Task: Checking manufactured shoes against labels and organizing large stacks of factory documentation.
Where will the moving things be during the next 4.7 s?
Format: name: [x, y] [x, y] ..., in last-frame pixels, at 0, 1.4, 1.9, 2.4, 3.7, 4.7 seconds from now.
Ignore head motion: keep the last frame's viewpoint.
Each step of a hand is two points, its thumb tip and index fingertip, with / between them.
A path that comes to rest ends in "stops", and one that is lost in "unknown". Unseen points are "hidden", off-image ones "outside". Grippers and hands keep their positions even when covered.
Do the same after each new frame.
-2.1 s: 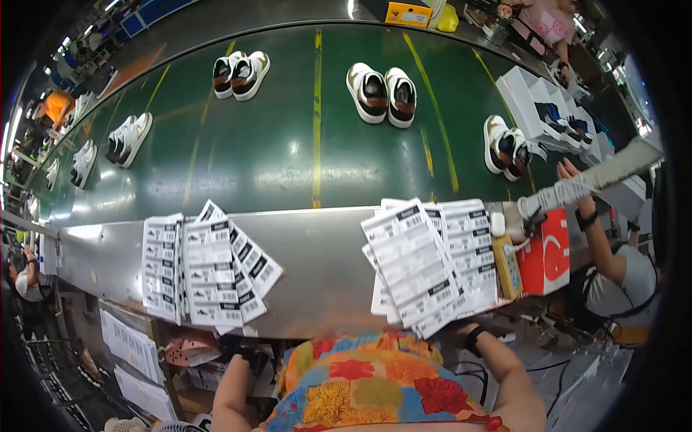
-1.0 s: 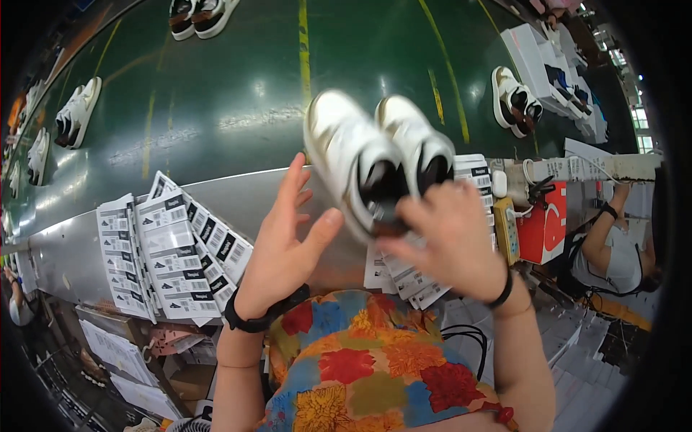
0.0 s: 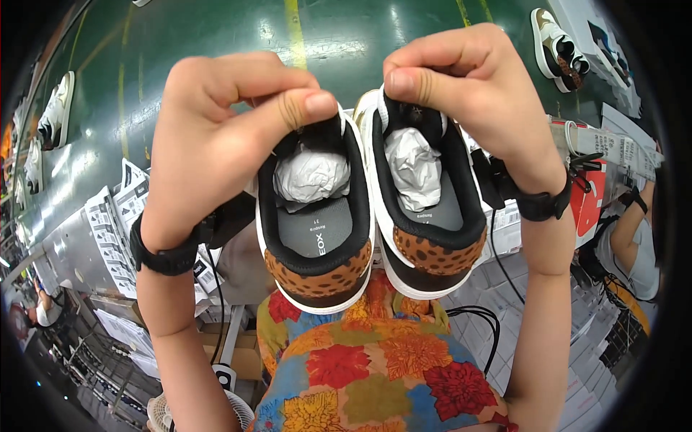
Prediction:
white and gold sneaker with leopard heel: [316, 211] [306, 243] [302, 163] [420, 14] stops
white and gold sneaker with leopard heel: [422, 200] [414, 214] [445, 176] [469, 35] stops
barcode sticker label: [389, 150] [389, 150] [389, 150] [389, 150] [391, 156] [340, 238]
used label backing sheets: [399, 302] [399, 302] [399, 302] [399, 302] [418, 201] [415, 245]
left hand: [321, 107]/[307, 107] [265, 264]/[252, 170] [332, 141]/[327, 80] [330, 48]/[326, 31] [327, 259]/[327, 254] [355, 269]/[383, 182]
right hand: [385, 86]/[386, 86] [469, 233]/[454, 155] [480, 157]/[466, 101] [431, 79]/[438, 46] [356, 202]/[358, 192] [417, 260]/[445, 225]

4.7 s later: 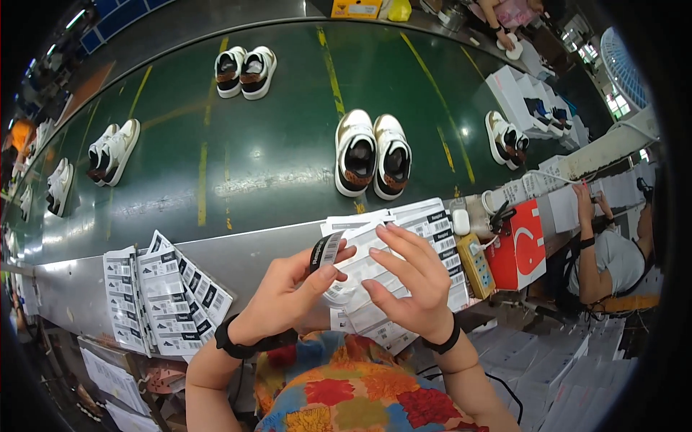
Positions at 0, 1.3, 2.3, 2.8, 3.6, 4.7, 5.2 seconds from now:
white and gold sneaker with leopard heel: [229, 72] [229, 72] [229, 72] [229, 72] [263, 63] [260, 267] [275, 291]
white and gold sneaker with leopard heel: [257, 72] [257, 72] [257, 72] [257, 72] [292, 67] [306, 274] [317, 299]
barcode sticker label: [327, 252] [410, 139] [429, 134] stops
right hand: [369, 281]/[375, 253] [417, 143]/[439, 131] outside outside [349, 302]/[353, 287] [335, 324]/[351, 276] [349, 321]/[356, 286]

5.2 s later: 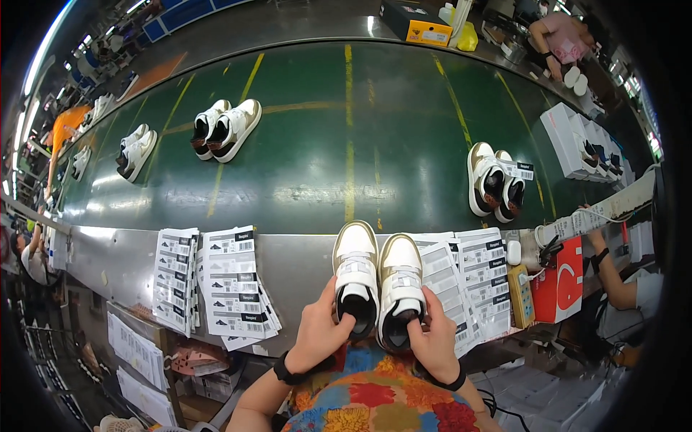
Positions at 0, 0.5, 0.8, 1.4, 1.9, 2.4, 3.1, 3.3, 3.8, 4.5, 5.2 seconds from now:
white and gold sneaker with leopard heel: [356, 279] [360, 295] [359, 295] [359, 292] [361, 288] [361, 288] [359, 295] [358, 295] [375, 295] stops
white and gold sneaker with leopard heel: [401, 289] [400, 300] [400, 299] [407, 301] [414, 295] [414, 302] [406, 300] [406, 299] [419, 293] [407, 293] [413, 298]
left hand: [349, 312]/[337, 275] [357, 329]/[351, 296] [360, 329]/[360, 313] [358, 328]/[360, 312] [398, 336]/[406, 323] [401, 338]/[408, 327] [363, 330]/[358, 306] [362, 328]/[359, 310] [377, 278]/[370, 268] [371, 311]/[371, 292] [350, 301]/[362, 265]
right hand: [411, 319]/[423, 288] [405, 336]/[413, 312] [407, 330]/[404, 320] [431, 334]/[432, 323] [439, 342]/[451, 324] [436, 347]/[452, 327] [418, 331]/[418, 322] [421, 328]/[419, 320] [416, 273]/[420, 267] [408, 306]/[408, 297] [434, 304]/[410, 273]

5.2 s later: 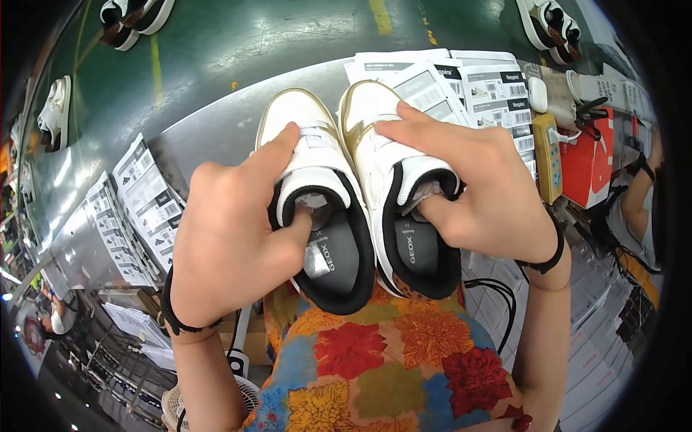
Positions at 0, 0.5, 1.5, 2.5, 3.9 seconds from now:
white and gold sneaker with leopard heel: [314, 197] [255, 142] outside stops
white and gold sneaker with leopard heel: [400, 189] [391, 106] [395, 9] stops
barcode sticker label: hidden hidden [447, 210] [432, 187] [579, 206]
used label backing sheets: [438, 122] [438, 122] [438, 122] [414, 159] [419, 149]
left hand: [289, 209]/[294, 139] [229, 106]/[238, 65] [348, 148]/[330, 93] [362, 176]/[391, 160] [425, 232]/[445, 168]
right hand: [440, 189]/[388, 137] [466, 86]/[426, 43] [490, 184]/[502, 172] [385, 213]/[390, 214] [558, 241]/[561, 237]

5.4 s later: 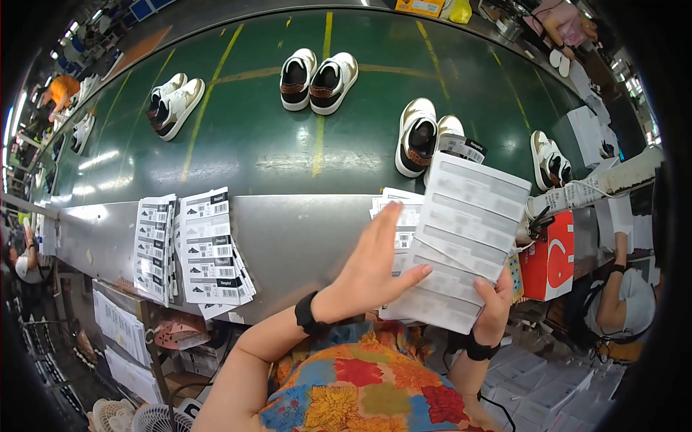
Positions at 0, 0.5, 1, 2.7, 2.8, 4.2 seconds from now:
white and gold sneaker with leopard heel: [297, 79] [297, 79] [297, 79] [333, 147] [335, 211] [343, 283]
white and gold sneaker with leopard heel: [333, 83] [333, 83] [333, 83] [382, 181] [383, 240] [413, 288]
used label backing sheets: [460, 243] [448, 252] [551, 281] hidden hidden hidden
full sheet of barcode labels: hidden hidden [439, 252] [432, 235] stops
left hand: [426, 267]/[414, 215] [428, 265]/[418, 266] [404, 248]/[401, 257] [368, 212]/[350, 199] [363, 293]/[356, 270] [374, 217]/[366, 218]
right hand: [476, 279]/[477, 251] [479, 252]/[481, 240] [562, 317]/[566, 310] [472, 288]/[476, 267] [397, 300]/[418, 252] [402, 204]/[400, 207]

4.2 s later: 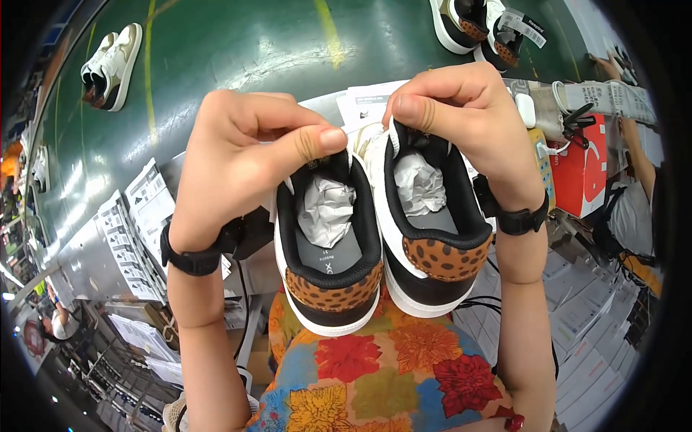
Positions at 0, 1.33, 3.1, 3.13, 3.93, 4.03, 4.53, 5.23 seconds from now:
white and gold sneaker with leopard heel: [327, 232] [307, 133] [324, 109] [325, 108] [319, 141] [300, 164] [318, 188] [318, 188]
white and gold sneaker with leopard heel: [427, 221] [359, 124] [373, 102] [374, 102] [390, 162] [387, 164] [390, 183] [371, 235]
left hand: [337, 138]/[328, 140] [331, 188]/[317, 129] [354, 154]/[336, 117] [354, 154]/[336, 117] [345, 181]/[317, 148] [334, 221]/[302, 193] [284, 347]/[281, 357] [331, 376]/[337, 376]
right hand: [386, 105]/[383, 108] [379, 217]/[346, 180] [369, 175]/[373, 147] [369, 175]/[373, 147] [409, 202]/[392, 165] [420, 204]/[404, 166] [416, 216]/[373, 198] [396, 321]/[363, 316]

